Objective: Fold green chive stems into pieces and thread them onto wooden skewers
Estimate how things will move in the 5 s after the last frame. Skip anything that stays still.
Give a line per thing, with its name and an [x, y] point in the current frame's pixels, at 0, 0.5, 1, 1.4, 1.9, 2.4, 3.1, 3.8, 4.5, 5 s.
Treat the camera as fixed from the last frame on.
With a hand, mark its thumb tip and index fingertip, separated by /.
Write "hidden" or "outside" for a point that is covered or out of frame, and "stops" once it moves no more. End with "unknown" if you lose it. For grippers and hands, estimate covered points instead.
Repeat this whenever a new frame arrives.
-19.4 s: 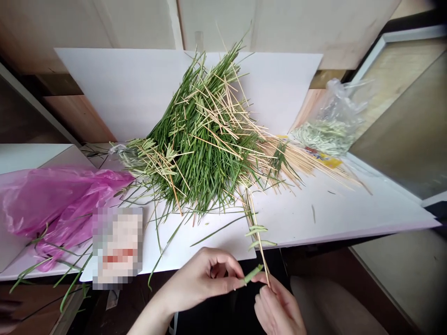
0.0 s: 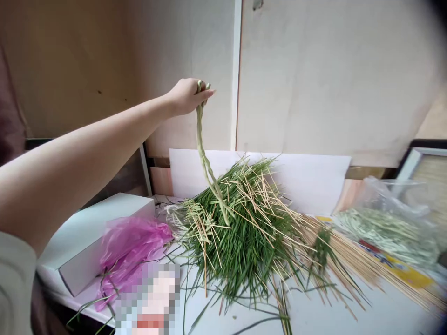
bunch of long pale green stems: [205, 162] [274, 278] [270, 268] [275, 284] [273, 307] [282, 311] [292, 328] [297, 333] [298, 329] [293, 326]
left hand: [211, 86]/[200, 105] [286, 172]/[271, 185] unknown

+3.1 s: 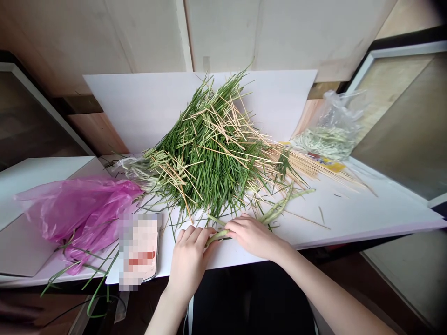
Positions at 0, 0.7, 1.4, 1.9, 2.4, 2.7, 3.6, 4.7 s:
bunch of long pale green stems: [262, 221] [266, 222] [268, 219] [264, 219] [265, 217] [265, 216] [274, 209] [267, 221]
left hand: [215, 237]/[215, 234] [223, 242]/[221, 245] [224, 239]/[218, 258] [220, 238]/[214, 246] [221, 221]/[218, 239] [223, 224]/[224, 217] [256, 222]/[245, 223] [265, 265]/[255, 295]
right hand: [227, 232]/[229, 238] [229, 238]/[231, 245] [229, 237]/[229, 243] [228, 228]/[225, 235] [233, 208]/[231, 210] [237, 214]/[234, 212] [248, 217]/[248, 222] [258, 216]/[255, 220]

